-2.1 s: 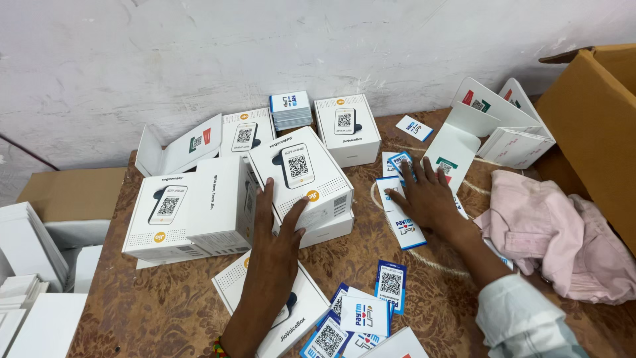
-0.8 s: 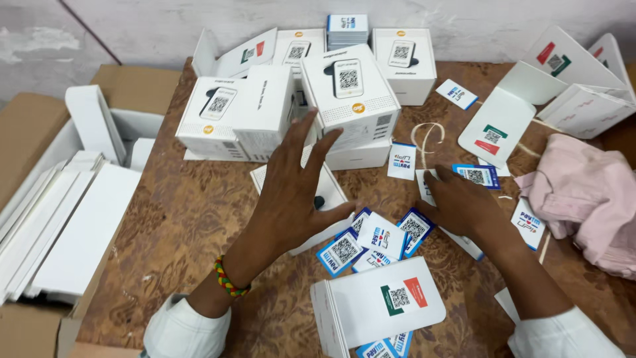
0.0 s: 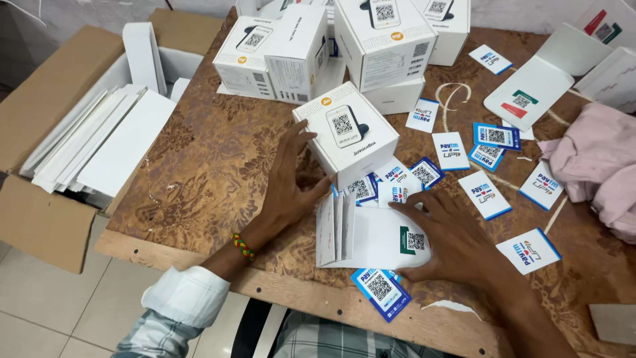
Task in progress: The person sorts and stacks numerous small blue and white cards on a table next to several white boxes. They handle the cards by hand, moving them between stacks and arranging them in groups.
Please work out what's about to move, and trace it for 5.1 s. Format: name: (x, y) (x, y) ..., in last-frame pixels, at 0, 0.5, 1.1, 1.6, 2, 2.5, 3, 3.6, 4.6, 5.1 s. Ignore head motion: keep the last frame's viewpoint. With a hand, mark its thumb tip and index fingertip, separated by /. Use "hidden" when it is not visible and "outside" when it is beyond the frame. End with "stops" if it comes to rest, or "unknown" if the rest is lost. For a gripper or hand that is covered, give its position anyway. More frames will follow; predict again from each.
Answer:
white JioVoiceBox box: (345, 134) (353, 130) (399, 134) (399, 134) (399, 134) (399, 134) (394, 123) (415, 124) stops
stack of white QR stands: (370, 237) (371, 238) (371, 245) (370, 240) (393, 243) (420, 248) (414, 245) (413, 213) stops
white folded QR stand: (532, 87) (532, 87) (532, 87) (532, 87) (532, 87) (532, 87) (532, 87) (532, 87) (543, 78) (561, 94)
left hand: (332, 178)/(312, 134) (331, 166)/(300, 123) (333, 188)/(357, 172) (332, 287)/(344, 181) (381, 272)/(398, 211) (377, 271)/(384, 223) (374, 267)/(380, 219) (375, 239)/(390, 163) (380, 247)/(396, 176) (379, 246)/(393, 172)
right hand: (401, 278)/(390, 203) (404, 286)/(388, 206) (405, 286)/(385, 215) (403, 283)/(387, 211) (408, 280)/(398, 217) (403, 181)/(424, 128) (375, 165)/(420, 112) (493, 127)/(511, 111) (498, 110)/(543, 94) (597, 96)/(618, 81)

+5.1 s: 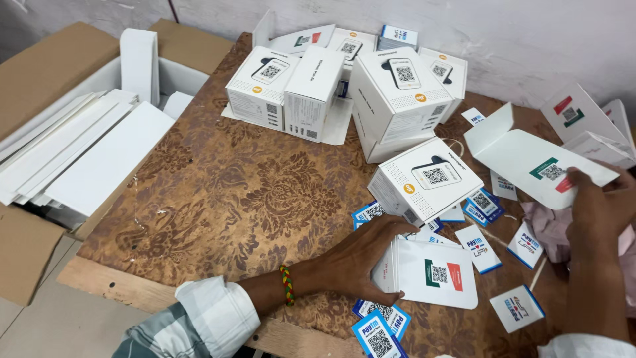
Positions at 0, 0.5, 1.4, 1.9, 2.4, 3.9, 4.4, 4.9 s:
stack of white QR stands: (425, 271) (425, 274) (425, 284) (432, 276) (430, 264) (425, 266) (412, 256) hidden
white folded QR stand: (537, 164) (554, 278) (446, 284) (454, 259) (443, 237) hidden hidden hidden
bunch of white folded QR stands: (588, 129) (588, 129) (588, 129) (587, 113) (594, 133) (439, 265) (416, 252) hidden
left hand: (396, 302)/(413, 229) (393, 308)/(414, 222) (388, 309)/(416, 248) (388, 311)/(412, 247) (403, 273)/(409, 252) (389, 310)/(416, 235) (386, 298)/(396, 243) unknown
right hand: (572, 173)/(588, 163) (628, 268)/outside (463, 288)/(477, 262) (557, 158)/(588, 113) (586, 165)/(591, 144) (410, 286)/(401, 252) (310, 53)/(312, 43) (247, 32)/(252, 27)

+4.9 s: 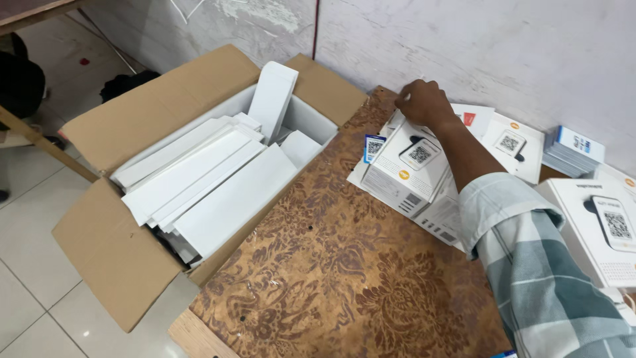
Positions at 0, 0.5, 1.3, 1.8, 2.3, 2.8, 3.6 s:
white folded QR stand: (452, 114) (490, 43) outside outside outside hidden hidden
right hand: (398, 104)/(403, 99) (543, 42)/(533, 31) outside outside outside outside outside

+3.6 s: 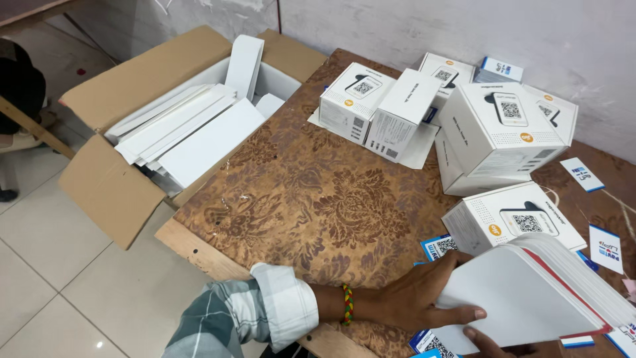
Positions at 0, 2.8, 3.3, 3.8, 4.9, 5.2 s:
white JioVoiceBox box: (512, 221) (512, 221) (512, 221) (496, 223) (507, 247) (505, 244)
stack of white QR stands: (532, 293) (268, 64) (273, 81) stops
left hand: (478, 319)/(467, 267) (278, 87)/(247, 52) (377, 142)/(373, 109) (489, 286)/(469, 202) (485, 284)/(481, 203) (485, 272)/(473, 200)

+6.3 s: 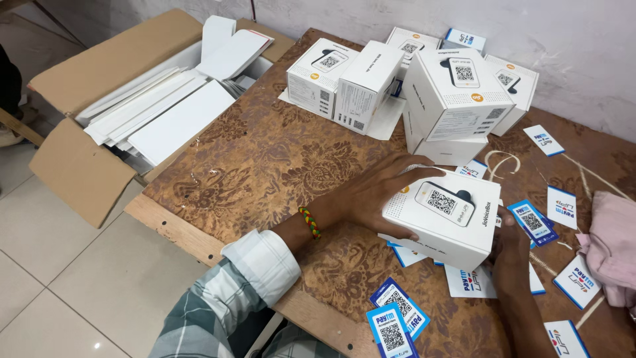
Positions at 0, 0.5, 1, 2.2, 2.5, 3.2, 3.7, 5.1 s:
white JioVoiceBox box: (440, 214) (361, 185) (304, 134) (282, 143) stops
blue and white Paytm card: hidden (413, 233) (413, 233) (408, 220) (416, 207) (412, 187) (409, 182) (407, 198)
blue and white Paytm card: hidden (449, 241) (446, 235) (460, 229) (462, 223) (460, 228) (483, 209) (471, 219)
left hand: (411, 240)/(442, 174) (353, 218)/(368, 162) (321, 174)/(303, 119) (411, 239)/(416, 215) (409, 228)/(421, 199) (405, 202)/(408, 182) (409, 187)/(411, 172) (400, 205)/(412, 192)
right hand: (511, 213)/(486, 206) (487, 217)/(464, 207) (436, 243)/(452, 215) (478, 222)/(483, 208) (483, 215)/(483, 208) (487, 228)/(481, 216) (507, 212)/(508, 206) (490, 223)/(498, 221)

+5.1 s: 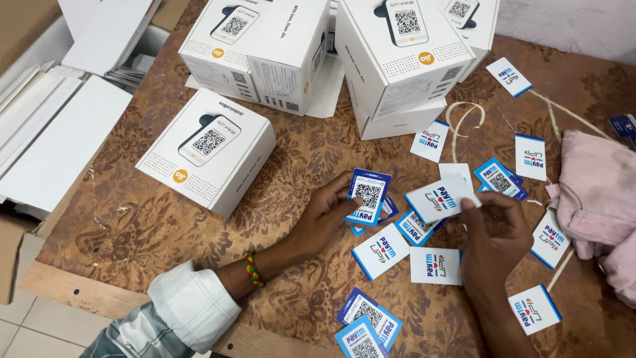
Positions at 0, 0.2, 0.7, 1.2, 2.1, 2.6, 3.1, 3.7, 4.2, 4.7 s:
blue and white Paytm card: (367, 197) (374, 199) (372, 211) (375, 227) (356, 206) hidden hidden hidden hidden hidden
blue and white Paytm card: (442, 198) (441, 207) (432, 217) (413, 228) (356, 204) (359, 211) (367, 224) hidden hidden hidden
blue and white Paytm card: (436, 266) (436, 266) (436, 266) (436, 266) (439, 262) (434, 241) (384, 232) (350, 200) (349, 203) hidden
blue and white Paytm card: (381, 252) (381, 252) (381, 252) (381, 252) (381, 252) (381, 252) (381, 252) (381, 253) (392, 227) (372, 219)
left hand: (361, 199)/(373, 179) (366, 204)/(380, 185) (365, 223)/(383, 224) (366, 231)/(385, 231) (361, 200)/(362, 177) (373, 212)/(374, 189) (388, 233)/(390, 206) (355, 191)/(365, 181) (354, 181)/(364, 183) (365, 195)/(374, 193)
right hand: (463, 203)/(472, 198) (466, 196)/(464, 188) (457, 199)/(450, 193) (431, 212)/(428, 201) (440, 283)/(436, 237) (423, 252)/(422, 220) (396, 237)/(402, 215) (375, 281)/(389, 234) (395, 260)/(399, 235) (390, 260)/(403, 253)

